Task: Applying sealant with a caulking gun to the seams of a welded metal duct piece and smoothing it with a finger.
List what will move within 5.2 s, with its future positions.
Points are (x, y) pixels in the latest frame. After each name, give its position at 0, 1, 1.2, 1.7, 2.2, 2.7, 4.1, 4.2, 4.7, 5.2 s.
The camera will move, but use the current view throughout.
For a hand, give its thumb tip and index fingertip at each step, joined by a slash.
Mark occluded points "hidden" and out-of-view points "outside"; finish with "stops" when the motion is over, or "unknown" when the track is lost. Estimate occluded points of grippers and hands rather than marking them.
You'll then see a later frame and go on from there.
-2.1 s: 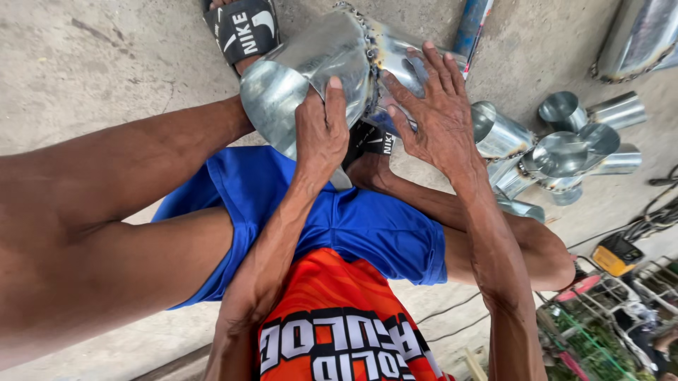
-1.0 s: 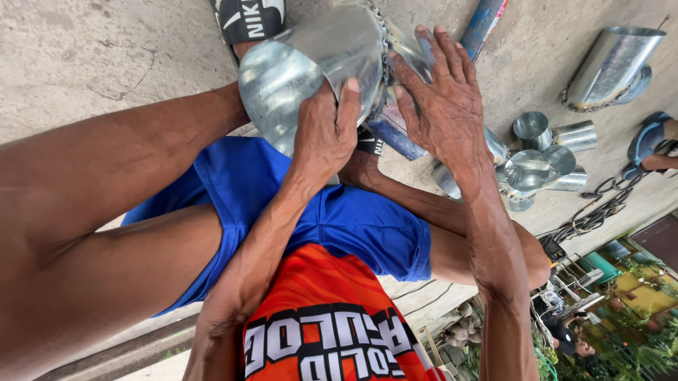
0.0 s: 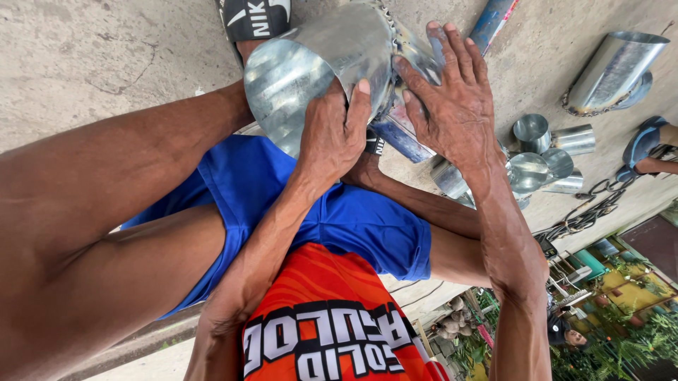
welded galvanized metal duct elbow: (355, 79) (357, 81) (358, 80) (360, 81) (362, 82) (381, 84) (396, 87) (397, 89) (390, 87) (395, 90)
left hand: (364, 91)/(368, 94) (370, 92)/(370, 93) (371, 93)/(373, 96) (375, 91)/(378, 92) (377, 93)/(376, 100) (379, 95)/(376, 90) (350, 137)/(339, 116) (354, 142)/(345, 121) (346, 140)/(344, 148) (359, 138)/(348, 119)
right hand: (408, 96)/(398, 65) (417, 126)/(401, 95) (433, 119)/(411, 92) (412, 110)/(401, 80) (414, 108)/(405, 82) (442, 125)/(425, 107) (412, 158)/(425, 125) (406, 157)/(421, 123) (400, 151)/(414, 113) (411, 154)/(419, 115)

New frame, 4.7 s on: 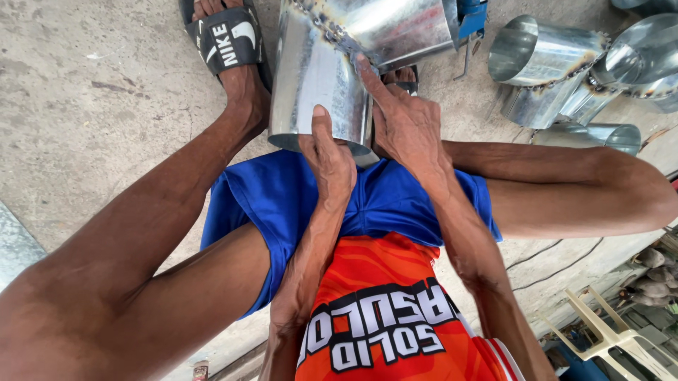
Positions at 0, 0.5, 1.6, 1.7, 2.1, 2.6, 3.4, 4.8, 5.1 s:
welded galvanized metal duct elbow: (344, 51) (345, 51) (340, 52) (338, 53) (338, 50) (331, 51) stops
left hand: (321, 123)/(332, 130) (324, 117)/(321, 102) (335, 124)/(322, 108) (319, 118)/(317, 106) (317, 115)/(311, 101) (315, 114)/(331, 106) (314, 114)/(329, 105) (311, 133)/(305, 107) (312, 131)/(301, 110)
right hand: (381, 108)/(365, 65) (395, 107)/(371, 65) (399, 117)/(365, 80) (394, 112)/(368, 74) (390, 106)/(361, 71) (380, 96)/(353, 54) (385, 105)/(347, 65) (392, 112)/(358, 79) (384, 109)/(364, 76)

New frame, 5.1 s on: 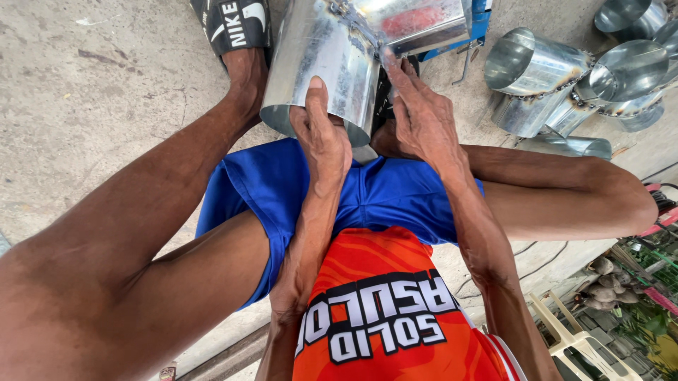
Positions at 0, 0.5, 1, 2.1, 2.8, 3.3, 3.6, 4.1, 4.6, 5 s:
welded galvanized metal duct elbow: (350, 38) (350, 38) (349, 37) (336, 35) (337, 35) (335, 33) (339, 34) (334, 37) (333, 37) (338, 36)
left hand: (320, 120)/(315, 96) (318, 114)/(311, 99) (317, 117)/(313, 92) (303, 98)/(288, 67) (277, 73)/(280, 62) (266, 74)/(272, 57) (278, 64)/(289, 47) (286, 62)/(285, 66) (287, 69)/(293, 60) (300, 69)/(302, 60)
right hand: (401, 101)/(390, 64) (390, 99)/(370, 68) (401, 85)/(380, 44) (409, 90)/(386, 53) (412, 88)/(387, 59) (393, 81)/(382, 50) (404, 79)/(396, 45) (408, 60)/(372, 34) (395, 77)/(381, 46) (403, 78)/(366, 49)

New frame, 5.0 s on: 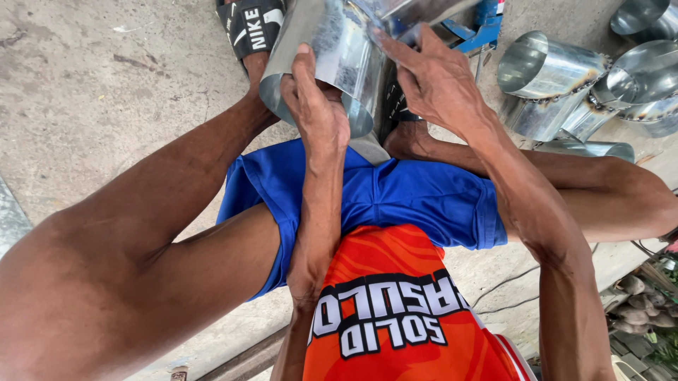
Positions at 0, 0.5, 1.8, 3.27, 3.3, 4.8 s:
welded galvanized metal duct elbow: (350, 32) (349, 30) (319, 42) (352, 25) (353, 25) (357, 27)
left hand: (313, 64)/(315, 57) (339, 79)/(320, 52) (306, 67)/(304, 109) (290, 60)/(297, 47) (291, 59)/(300, 44) (287, 56)/(287, 41)
right hand: (412, 70)/(376, 40) (402, 55)/(369, 11) (388, 39)/(354, 15) (408, 89)/(386, 46) (410, 90)/(388, 48) (421, 82)/(390, 47)

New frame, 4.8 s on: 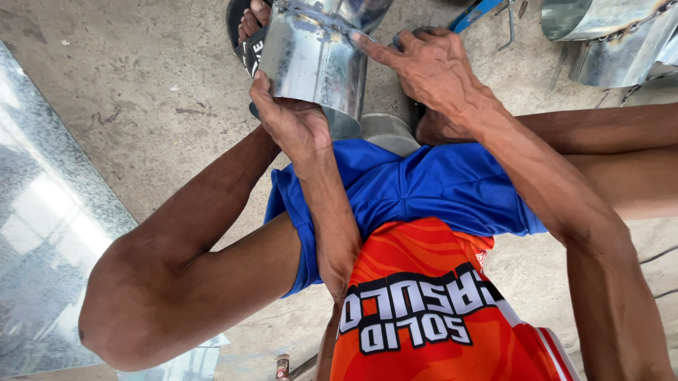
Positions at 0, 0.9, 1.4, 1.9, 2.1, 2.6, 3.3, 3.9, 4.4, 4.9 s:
welded galvanized metal duct elbow: (320, 37) (321, 33) (321, 31) (318, 32) (317, 30) (320, 32) (345, 37) (345, 36) (339, 37) (337, 36)
left hand: (260, 82)/(263, 68) (263, 78)/(269, 61) (261, 79)/(266, 62) (253, 78)/(259, 61) (252, 79)/(259, 64) (257, 78)/(262, 64) (304, 96)/(306, 97) (338, 110)/(352, 118) (339, 109)/(357, 112) (338, 110)/(354, 106)
right hand: (405, 68)/(359, 44) (394, 68)/(366, 26) (411, 65)/(364, 34) (389, 58)/(357, 33) (393, 62)/(372, 32) (396, 60)/(364, 39) (429, 75)/(403, 44) (384, 65)/(350, 36) (371, 66)/(347, 49) (365, 72)/(341, 46)

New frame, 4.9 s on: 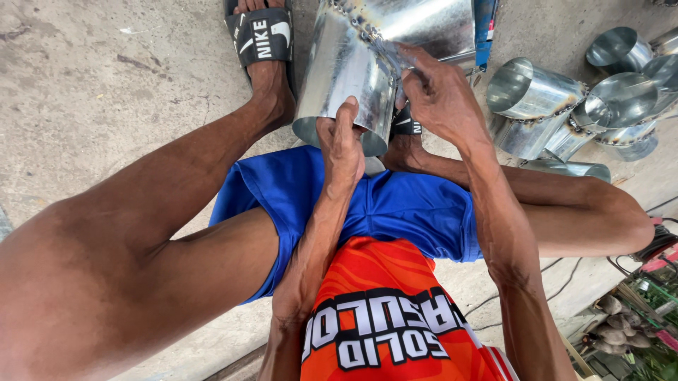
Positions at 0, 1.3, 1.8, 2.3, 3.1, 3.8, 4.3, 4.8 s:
welded galvanized metal duct elbow: (371, 42) (398, 34) (382, 36) (378, 25) (390, 36) (396, 39) (408, 38) (397, 38)
left hand: (350, 113)/(363, 113) (361, 74)/(365, 92) (327, 71)/(315, 57) (333, 66)/(319, 34) (344, 57)/(349, 79) (364, 59)/(349, 23) (377, 51)/(380, 66) (365, 38)/(343, 19)
right hand: (412, 84)/(390, 53) (421, 110)/(423, 80) (415, 99)/(428, 68) (423, 81)/(426, 42) (425, 82)/(427, 40) (427, 82)/(415, 51) (428, 82)/(422, 59) (481, 99)/(490, 84)

